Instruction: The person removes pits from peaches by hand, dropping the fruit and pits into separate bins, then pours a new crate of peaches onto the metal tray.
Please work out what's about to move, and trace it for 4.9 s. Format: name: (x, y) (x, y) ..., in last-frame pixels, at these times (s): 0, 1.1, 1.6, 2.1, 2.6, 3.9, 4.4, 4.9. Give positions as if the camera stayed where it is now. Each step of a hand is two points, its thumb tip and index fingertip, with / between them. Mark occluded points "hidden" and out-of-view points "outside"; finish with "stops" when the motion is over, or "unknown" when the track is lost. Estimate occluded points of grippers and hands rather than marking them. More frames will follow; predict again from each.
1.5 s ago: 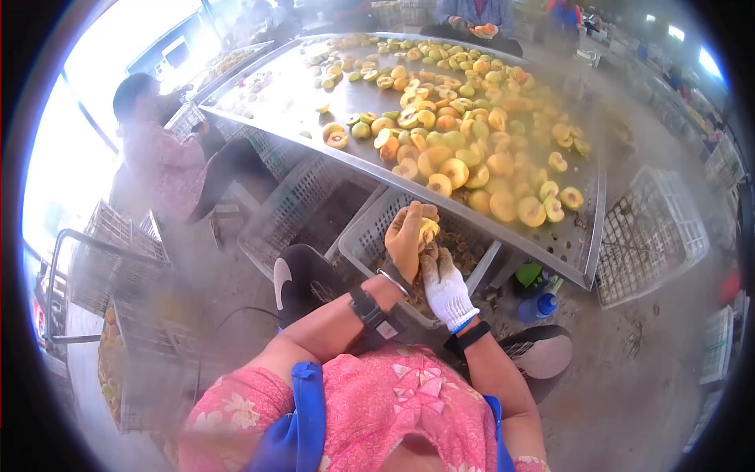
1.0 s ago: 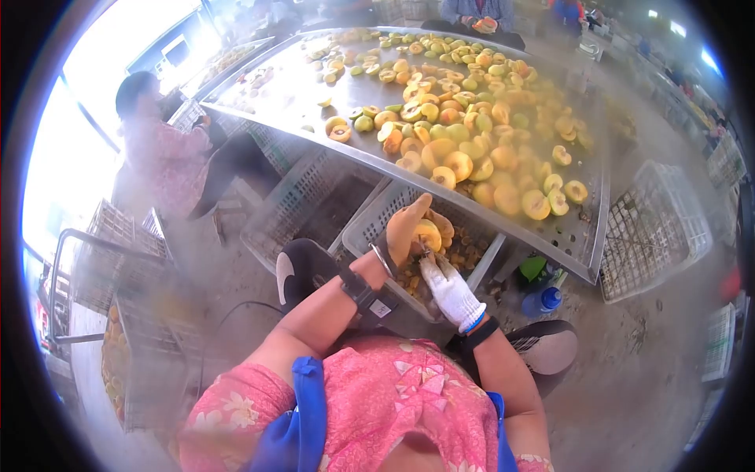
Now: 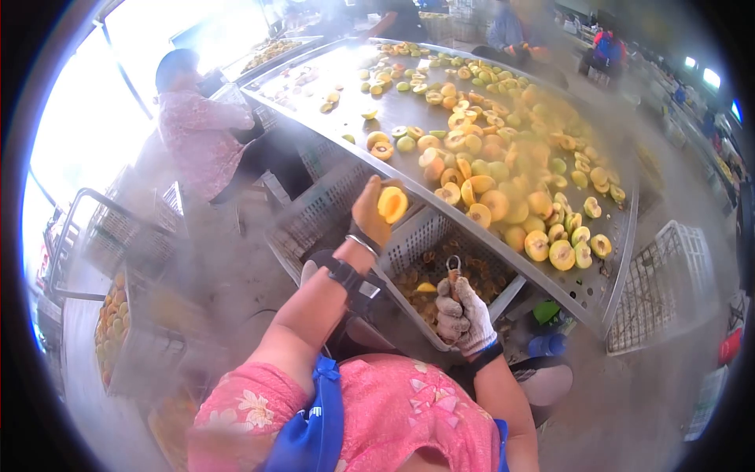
yellow peach half: (392, 204) hidden hidden hidden hidden hidden hidden (310, 258)
yellow peach half: (434, 169) (431, 184) (454, 241) (464, 253) (468, 269) (443, 253) (436, 255) (430, 248)
left hand: (376, 180)/(396, 184) (420, 181)/(430, 173) (444, 225)/(466, 229) (458, 234)/(474, 235) (476, 241)/(484, 266) (448, 237)/(445, 234) (438, 243)/(434, 236) (436, 243)/(430, 236)
right hand: (465, 279)/(446, 289) (459, 272)/(450, 280) (462, 274)/(463, 268) (458, 281)/(464, 269) (452, 290)/(443, 289) (447, 286)/(457, 280) (443, 292)/(454, 285) (445, 303)/(443, 284)

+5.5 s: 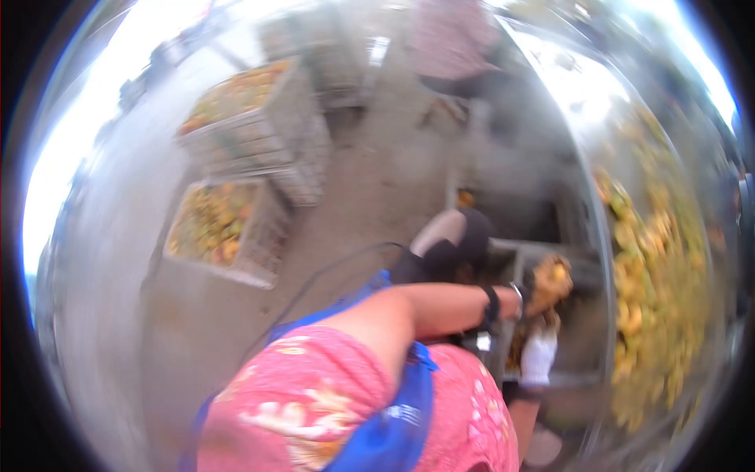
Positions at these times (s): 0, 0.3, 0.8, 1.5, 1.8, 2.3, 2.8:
yellow peach half: (558, 276) (581, 301) (575, 311) (557, 304) (553, 292) (557, 295) hidden
left hand: (569, 281)/(567, 269) (587, 307)/(594, 294) (590, 299)/(592, 296) (566, 284)/(563, 288) (561, 271)/(560, 281) (563, 274)/(561, 278) (567, 167)/(546, 147)
right hand: (535, 323)/(543, 313) (547, 343)/(559, 332) (553, 341)/(562, 341) (549, 333)/(556, 334) (550, 329)/(559, 332) (535, 328)/(545, 332) (526, 339)/(535, 339)

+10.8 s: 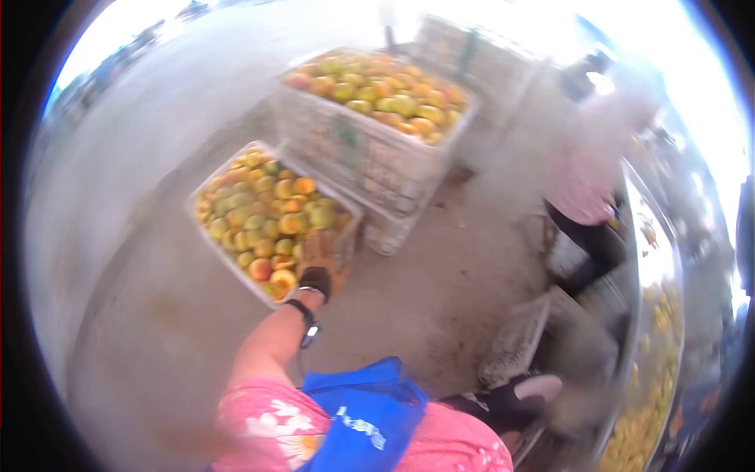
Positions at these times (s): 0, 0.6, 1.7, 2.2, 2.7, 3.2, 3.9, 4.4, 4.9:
yellow peach half: hidden (639, 403) (613, 403) (589, 458) outside outside (555, 469) (547, 461) (540, 458)
left hand: (345, 263)/(329, 233) (438, 284)/(433, 255) (620, 412)/(626, 402) (613, 458)/(609, 464) outside outside outside outside outside
right hand: (561, 466)/outside outside outside outside outside outside outside outside outside

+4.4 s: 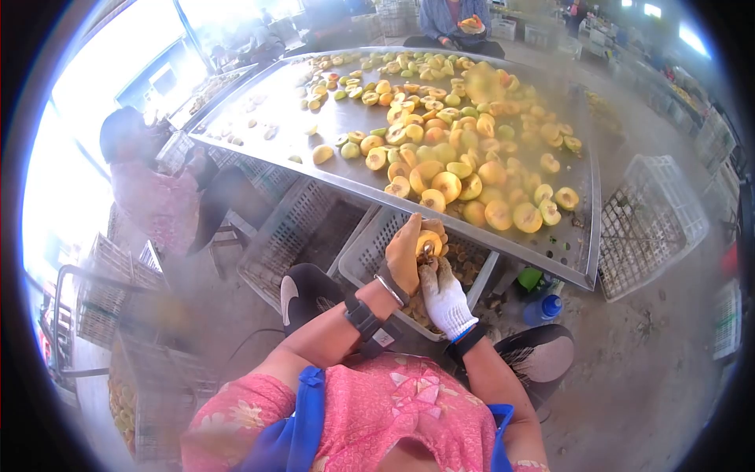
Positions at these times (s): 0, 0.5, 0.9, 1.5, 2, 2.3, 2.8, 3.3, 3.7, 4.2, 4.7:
metal pitting tool: (428, 255) (426, 264) (420, 272) (431, 266) (421, 261) (419, 262) (425, 248) (419, 259) hidden hidden hidden
yellow peach half: (428, 244) (428, 250) (428, 260) (365, 217) (339, 240) (325, 252) stops
yellow peach half: (398, 188) (398, 188) (398, 188) (398, 188) (399, 182) (400, 178) (404, 223) (413, 245) (394, 250) (378, 263) (356, 279)
left hand: (415, 215)/(434, 224) (421, 213)/(440, 241) (432, 227)/(440, 260) (339, 191)/(361, 196) (400, 185)/(384, 177) (405, 179)/(391, 170) (383, 206)/(403, 203) (400, 226)/(416, 228) (377, 221)/(398, 238) (329, 228)/(357, 256) (344, 277)/(356, 295)
right hand: (425, 268)/(434, 259) (424, 275)/(424, 266) (420, 281)/(410, 287) (442, 270)/(425, 284) (431, 266)/(417, 282) (427, 267)/(415, 283) (424, 266)/(425, 255) (416, 271)/(423, 261) (395, 276)/(403, 260) (371, 302)/(360, 288) (385, 305)/(380, 289)

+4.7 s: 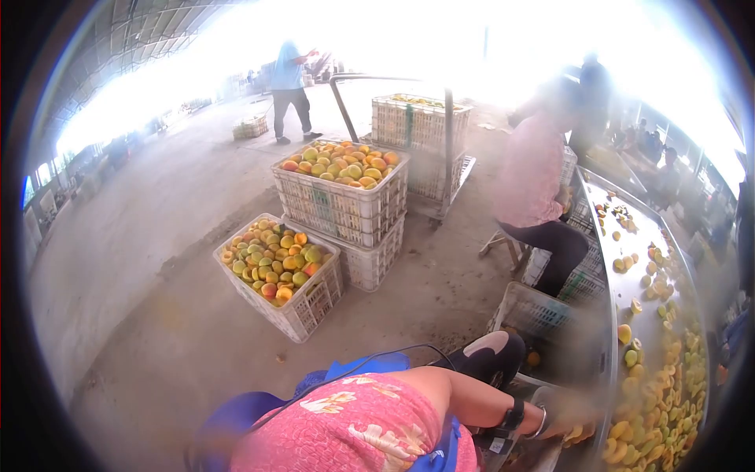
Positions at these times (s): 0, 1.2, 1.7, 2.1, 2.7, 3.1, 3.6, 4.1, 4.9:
yellow peach half: (574, 432) (578, 425) (572, 422) (567, 418) (573, 419) (579, 418) (569, 429) (579, 428) (548, 345)
left hand: (582, 427)/(562, 436) (604, 410)/(584, 426) (594, 415)/(580, 428) (620, 365)/(619, 374) (591, 412)/(584, 422) (597, 410)/(580, 425) (588, 425)/(567, 438) (597, 408)/(589, 429) (620, 412)/(623, 403)
right hand: (535, 448)/(545, 439) (561, 433)/(543, 428) (550, 434)/(534, 424) (559, 429)/(545, 426) (555, 427)/(546, 419) (556, 427)/(550, 420) (559, 431)/(542, 434) (568, 452)/(553, 449) (570, 455)/(557, 450)

